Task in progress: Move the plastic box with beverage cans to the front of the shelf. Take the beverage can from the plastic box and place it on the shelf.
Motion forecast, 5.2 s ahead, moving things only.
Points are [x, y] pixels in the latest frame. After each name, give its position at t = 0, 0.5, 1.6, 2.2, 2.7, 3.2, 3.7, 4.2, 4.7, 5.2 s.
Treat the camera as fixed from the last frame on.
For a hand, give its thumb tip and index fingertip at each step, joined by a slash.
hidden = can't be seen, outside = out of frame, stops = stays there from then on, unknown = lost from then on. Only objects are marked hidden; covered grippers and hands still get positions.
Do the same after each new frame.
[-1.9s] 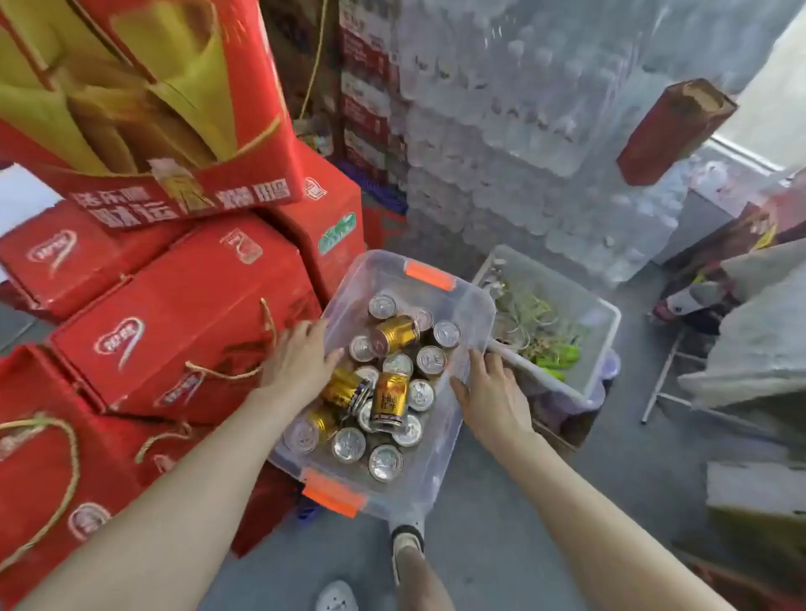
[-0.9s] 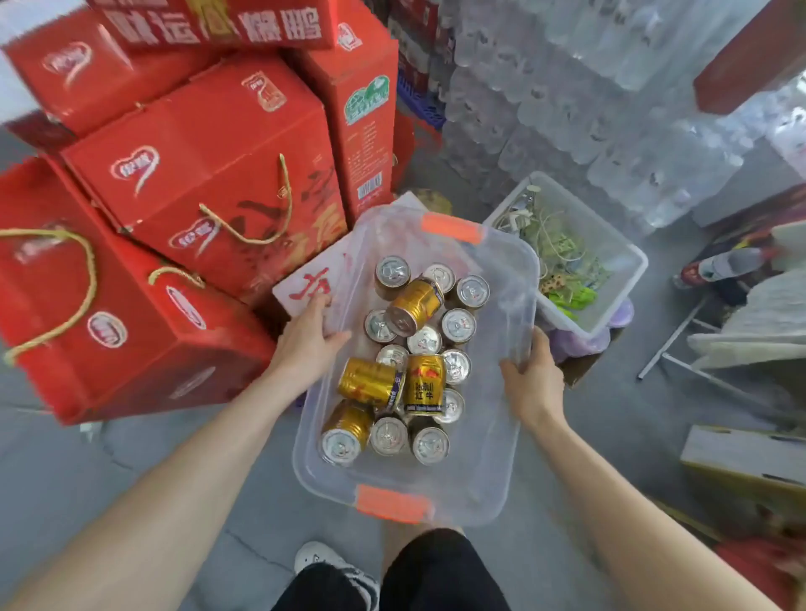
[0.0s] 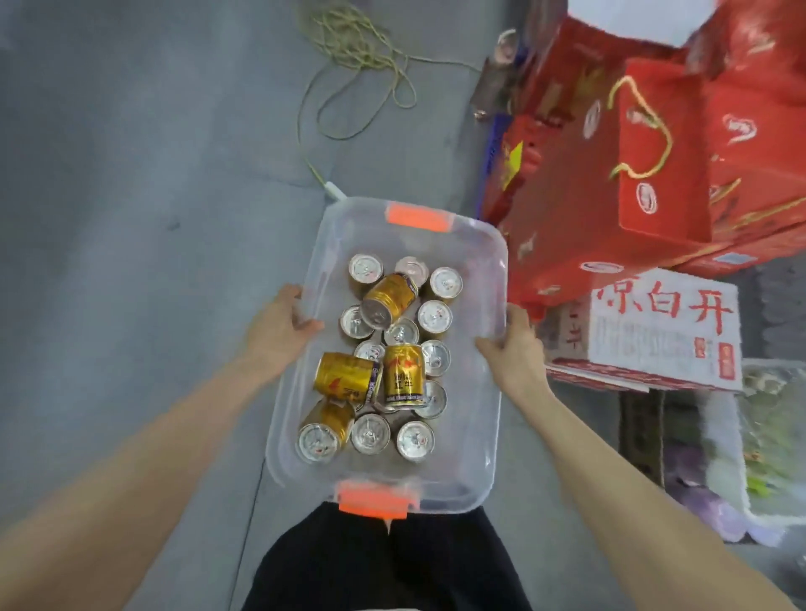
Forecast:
clear plastic box with orange latches: [390, 357] [247, 140] outside outside outside outside stops
gold Red Bull can: [388, 300] [388, 300] [388, 300] [388, 300] [388, 300] [388, 300] [388, 300] outside outside outside
gold Red Bull can: [346, 378] [346, 378] [346, 378] [346, 378] [346, 378] [346, 378] [346, 378] outside outside outside
left hand: [319, 321]/[303, 295] [121, 113]/[97, 102] outside outside outside outside outside outside outside outside
right hand: [479, 339]/[501, 310] [290, 53]/[299, 19] outside outside outside outside outside outside outside outside

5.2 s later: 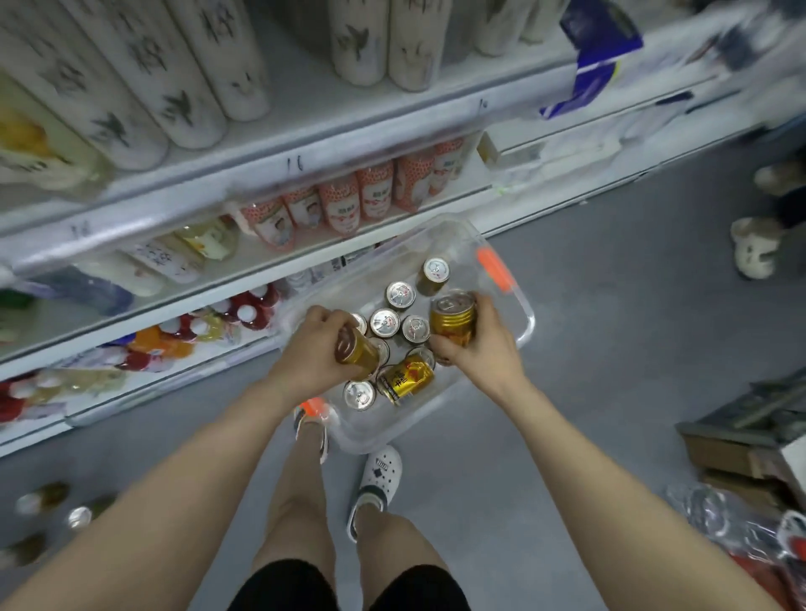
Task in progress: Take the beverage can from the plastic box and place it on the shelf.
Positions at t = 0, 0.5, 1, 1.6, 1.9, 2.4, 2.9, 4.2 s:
gold Red Bull can: [453, 321] [142, 402] hidden hidden hidden hidden hidden hidden
gold Red Bull can: [356, 349] [72, 428] hidden hidden hidden hidden hidden hidden
left hand: [368, 376]/[357, 324] [115, 447]/[53, 335] unknown
right hand: [430, 340]/[459, 300] [176, 347]/[251, 226] unknown

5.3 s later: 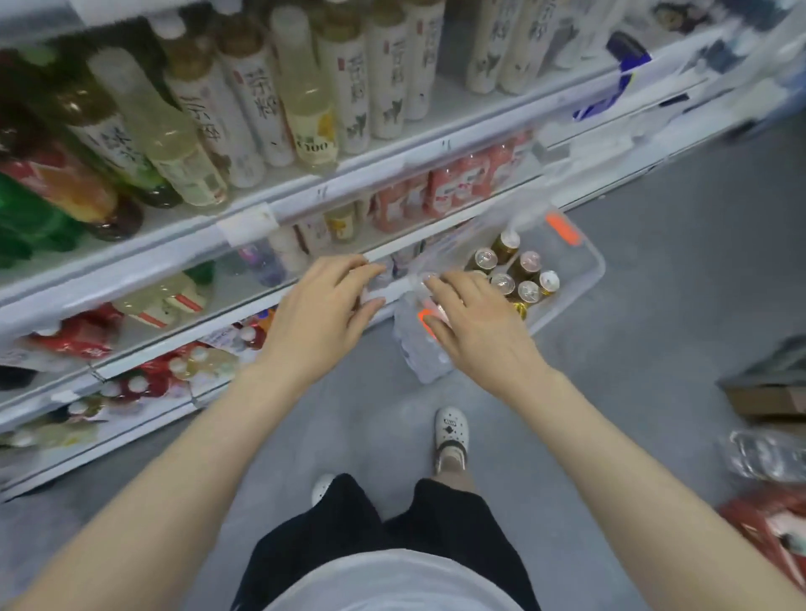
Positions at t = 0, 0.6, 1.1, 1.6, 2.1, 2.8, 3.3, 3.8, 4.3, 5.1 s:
gold Red Bull can: hidden [454, 267] [449, 275] [470, 275] [472, 272] [306, 287] hidden hidden outside outside
gold Red Bull can: [516, 309] [503, 312] [505, 301] [514, 287] [516, 277] [425, 250] outside outside outside outside
left hand: [377, 299]/[376, 268] [451, 300]/[452, 271] [420, 296]/[426, 279] [464, 300]/[465, 272] [474, 295]/[461, 265] [324, 283]/[293, 238] outside unknown
right hand: [430, 314]/[435, 284] [516, 321]/[496, 300] [505, 319]/[507, 289] [522, 303]/[513, 276] [508, 284]/[518, 263] [411, 252]/[425, 201] outside unknown

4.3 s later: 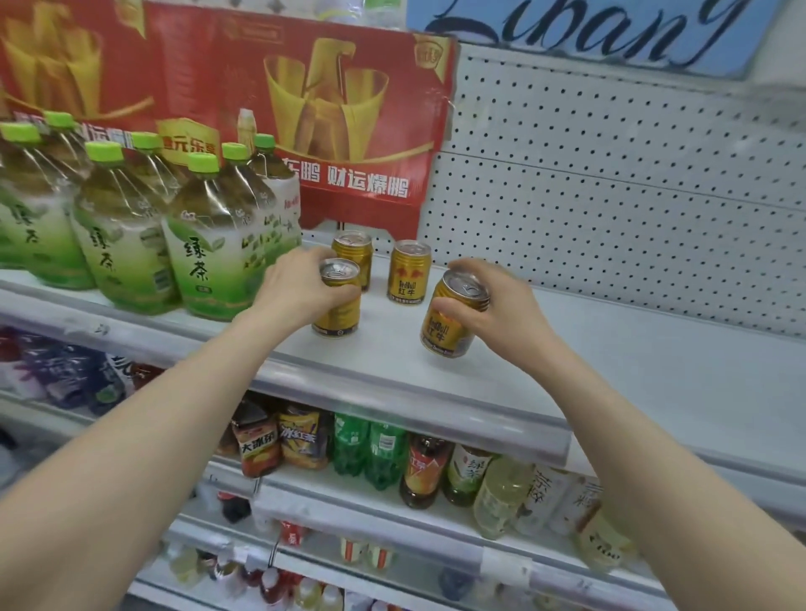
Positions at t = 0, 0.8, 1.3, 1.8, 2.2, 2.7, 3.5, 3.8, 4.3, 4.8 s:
gold Red Bull can: [455, 312] [403, 306] stops
left hand: [364, 286]/[342, 261] [355, 286]/[352, 251] [360, 324]/[365, 289] outside/[547, 590] outside outside outside outside outside outside
right hand: [438, 299]/[448, 267] [383, 290]/[391, 264] [425, 328]/[433, 288] outside outside outside outside outside outside outside

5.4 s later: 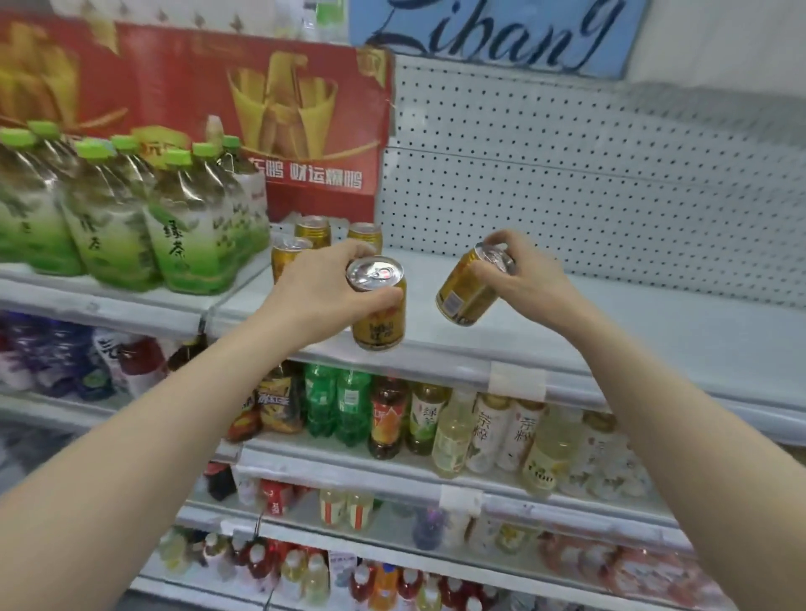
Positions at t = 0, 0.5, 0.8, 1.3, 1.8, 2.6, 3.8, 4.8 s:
gold Red Bull can: [377, 302] [422, 257] [415, 263] [413, 265] [415, 265] [414, 251] stops
gold Red Bull can: [475, 283] [482, 272] [476, 270] stops
left hand: [403, 287]/[381, 251] [448, 237]/[423, 233] [437, 245]/[417, 244] [437, 243]/[418, 232] [433, 249]/[420, 233] [481, 401]/[481, 374] outside outside
right hand: [475, 258]/[483, 240] [480, 258]/[476, 245] [473, 258]/[467, 242] [454, 258]/[463, 235] [468, 255]/[460, 232] [548, 420]/[553, 385] outside outside

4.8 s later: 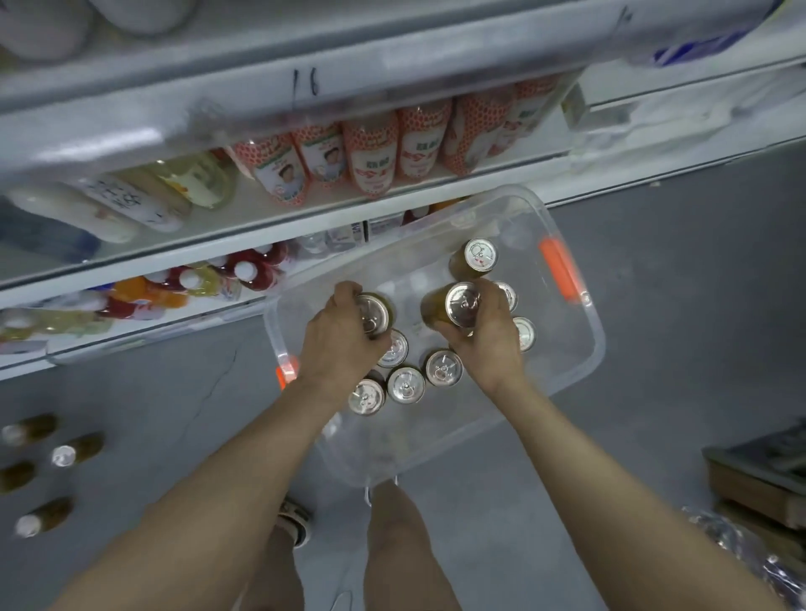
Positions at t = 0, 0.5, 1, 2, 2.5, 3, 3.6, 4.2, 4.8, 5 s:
gold Red Bull can: [373, 315] outside hidden hidden hidden hidden hidden hidden hidden hidden
gold Red Bull can: [452, 306] [297, 440] hidden hidden hidden hidden hidden hidden hidden hidden
left hand: [386, 332]/[359, 290] [82, 514]/[35, 394] unknown
right hand: [434, 322]/[470, 283] [262, 454]/[353, 371] unknown

